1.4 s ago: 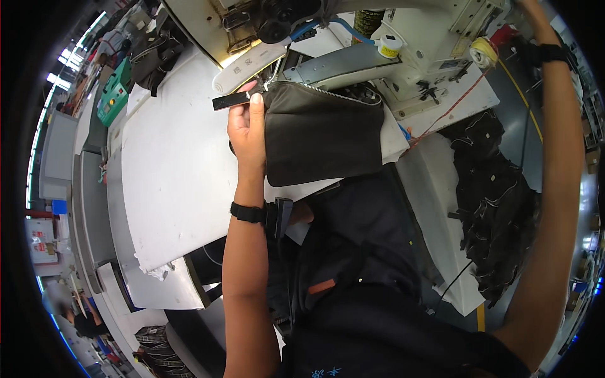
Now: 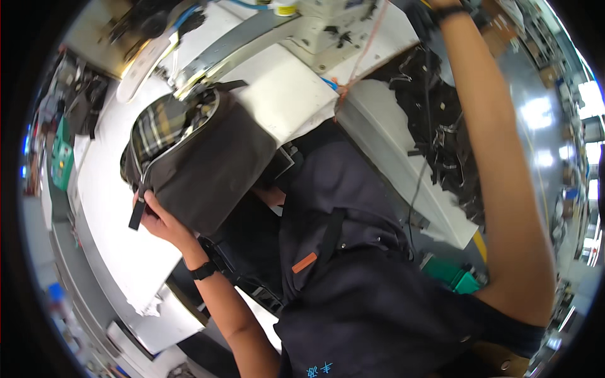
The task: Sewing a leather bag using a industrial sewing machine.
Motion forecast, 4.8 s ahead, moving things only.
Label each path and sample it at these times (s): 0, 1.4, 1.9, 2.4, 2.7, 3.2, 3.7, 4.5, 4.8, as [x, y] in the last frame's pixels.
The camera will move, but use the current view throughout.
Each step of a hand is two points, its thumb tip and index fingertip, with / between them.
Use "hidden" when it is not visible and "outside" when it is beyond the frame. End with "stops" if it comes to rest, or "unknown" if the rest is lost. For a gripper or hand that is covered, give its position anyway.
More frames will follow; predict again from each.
dark brown zippered bag with plaid lining: [200, 156] [190, 158] [190, 165] [182, 175] [184, 176] [187, 167] [192, 159] [173, 280] [221, 300]
blue thread snips: [330, 84] [367, 73] [184, 139] [161, 158] [159, 155] [232, 117] [321, 88] [318, 74] [319, 78]
left hand: [145, 192]/[141, 185] [163, 185]/[151, 184] [163, 192]/[148, 190] [162, 191]/[149, 189] [162, 189]/[150, 187] [159, 195]/[148, 190] [157, 192]/[147, 185] [110, 343]/[102, 320] [116, 356]/[108, 325]
right hand: outside [369, 77]/[362, 67] [193, 142]/[177, 130] [173, 159]/[168, 145] [170, 158]/[164, 145] [175, 149]/[171, 140] [311, 100]/[307, 80] [327, 81]/[320, 73] [316, 71]/[310, 63]

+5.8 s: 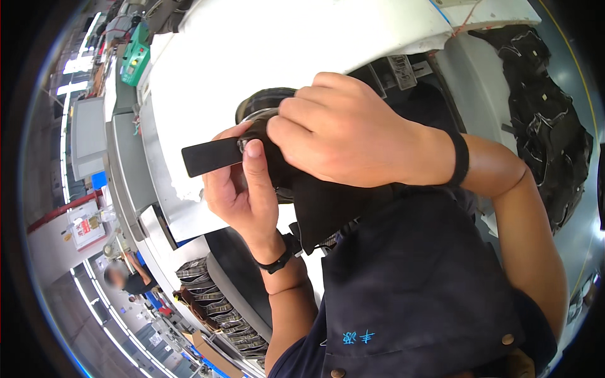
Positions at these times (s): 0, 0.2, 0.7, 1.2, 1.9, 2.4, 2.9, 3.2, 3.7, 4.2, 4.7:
dark brown zippered bag with plaid lining: [312, 189] [325, 198] [321, 195] [343, 185] [320, 159] [313, 164] [316, 189] [323, 180] [326, 173] [324, 175] [332, 172]
left hand: [251, 140]/[245, 131] [261, 137]/[253, 127] [269, 140]/[262, 133] [301, 127]/[296, 122] [218, 145]/[233, 136] [220, 161]/[235, 155] [227, 160]/[243, 151] [238, 156]/[253, 153] [244, 154]/[256, 154] [238, 178]/[252, 175] [242, 165]/[257, 151]
right hand: [296, 142]/[297, 133] [295, 141]/[295, 131] [319, 144]/[320, 132] [340, 133]/[342, 123] [415, 117]/[416, 113] [394, 138]/[381, 102] [422, 181]/[410, 154] [417, 163]/[408, 137] [416, 143]/[409, 124] [433, 165]/[419, 140] [430, 155]/[419, 134]

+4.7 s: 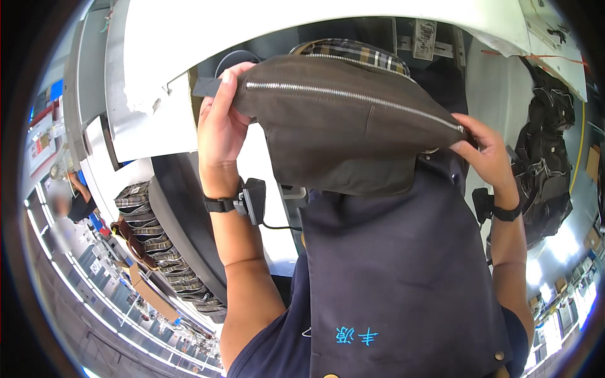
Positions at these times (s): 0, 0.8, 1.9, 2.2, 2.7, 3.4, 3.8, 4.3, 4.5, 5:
dark brown zippered bag with plaid lining: [345, 118] [356, 125] [355, 100] [357, 98] [356, 97] [345, 97] [346, 97] [369, 91] [333, 93] [338, 91]
left hand: [225, 75]/[249, 61] [219, 66]/[254, 47] [179, 87]/[194, 65] [191, 80]/[209, 62] [212, 71]/[233, 60] [217, 68]/[242, 57] [221, 72]/[242, 62] [353, 112]/[362, 100] [433, 149]/[444, 130] [442, 157]/[443, 146]
right hand: [453, 145]/[450, 119] [472, 118]/[456, 116] [450, 150]/[458, 120] [446, 144]/[456, 115] [437, 144]/[445, 115] [452, 147]/[451, 116] [451, 145]/[451, 114] [443, 150]/[443, 119] [448, 147]/[449, 117] [451, 144]/[449, 123]

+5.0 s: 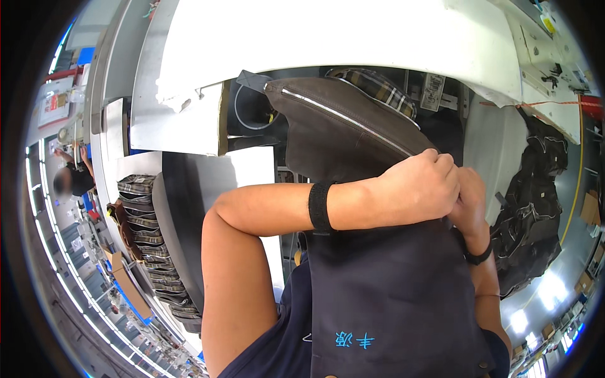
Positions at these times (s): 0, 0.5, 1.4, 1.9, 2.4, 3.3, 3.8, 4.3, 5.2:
dark brown zippered bag with plaid lining: [350, 128] [349, 124] [349, 115] [359, 131] [364, 131] [369, 128] [374, 134] [379, 142] [165, 21]
left hand: [432, 193]/[433, 183] [433, 185]/[430, 180] [371, 150]/[378, 140] [291, 100]/[300, 92] [313, 122]/[319, 80] [313, 143]/[339, 125] [330, 139]/[331, 82] [336, 158]/[353, 124] [134, 43]/[144, 52]
right hand: [442, 184]/[441, 164] [441, 182]/[443, 159] [442, 179]/[443, 153] [440, 175]/[443, 149] [437, 172]/[440, 149] [428, 162]/[431, 135] [423, 172]/[424, 148] [417, 178]/[418, 160] [462, 43]/[466, 25]

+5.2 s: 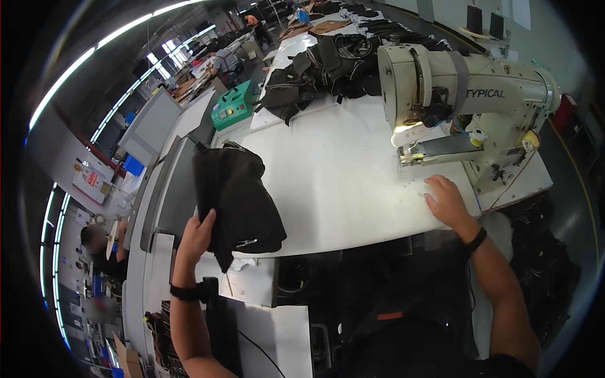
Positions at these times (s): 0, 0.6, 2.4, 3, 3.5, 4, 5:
dark brown zippered bag with plaid lining: hidden hidden [565, 294] [565, 294] [570, 287] hidden [373, 306]
left hand: [215, 212]/[219, 220] [232, 225]/[226, 225] [294, 214]/[298, 202] [288, 211]/[288, 198] [291, 211]/[281, 197] [290, 215]/[287, 199] [321, 307]/[325, 275]
right hand: [427, 199]/[427, 184] [433, 198]/[432, 188] [414, 184]/[417, 180] [473, 232]/[477, 221] [558, 287]/[572, 288] unknown

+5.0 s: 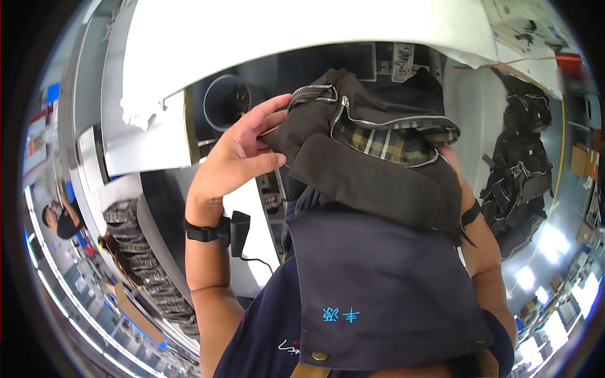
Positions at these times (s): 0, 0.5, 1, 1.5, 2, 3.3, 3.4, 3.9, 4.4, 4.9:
dark brown zippered bag with plaid lining: [369, 151] [363, 169] [390, 186] [359, 162] [369, 162] [392, 149] [404, 151] [398, 144] [395, 143] [395, 156]
left hand: [289, 160]/[290, 98] [280, 131]/[276, 144] [287, 129]/[274, 138] [230, 173]/[248, 133] [271, 125]/[279, 107] [316, 76]/[319, 83] [314, 76]/[319, 79] [299, 80]/[308, 82] [323, 75]/[328, 77] [314, 80]/[326, 76]
right hand: [431, 139]/[413, 137] [421, 154]/[409, 151] [450, 159]/[445, 147] [377, 217]/[377, 182] [391, 194]/[380, 177] [435, 184]/[447, 159] [430, 172]/[437, 146] [423, 149]/[437, 127] [402, 167]/[414, 141] [365, 115]/[340, 119]

